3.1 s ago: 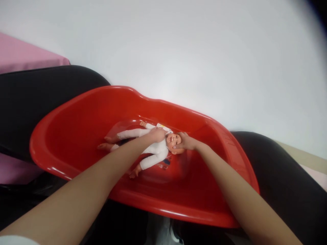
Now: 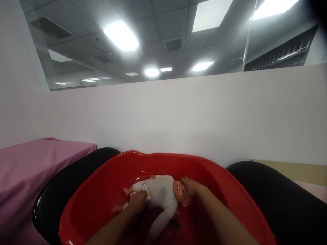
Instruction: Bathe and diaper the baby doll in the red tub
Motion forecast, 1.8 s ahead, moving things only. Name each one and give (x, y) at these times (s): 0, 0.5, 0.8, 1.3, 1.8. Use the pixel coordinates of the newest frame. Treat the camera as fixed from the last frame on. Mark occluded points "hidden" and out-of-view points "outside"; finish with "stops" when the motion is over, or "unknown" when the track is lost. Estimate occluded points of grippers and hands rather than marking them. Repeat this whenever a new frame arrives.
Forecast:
small white washcloth with yellow pattern: (145, 193) (150, 194) (153, 194) (154, 194) (141, 198)

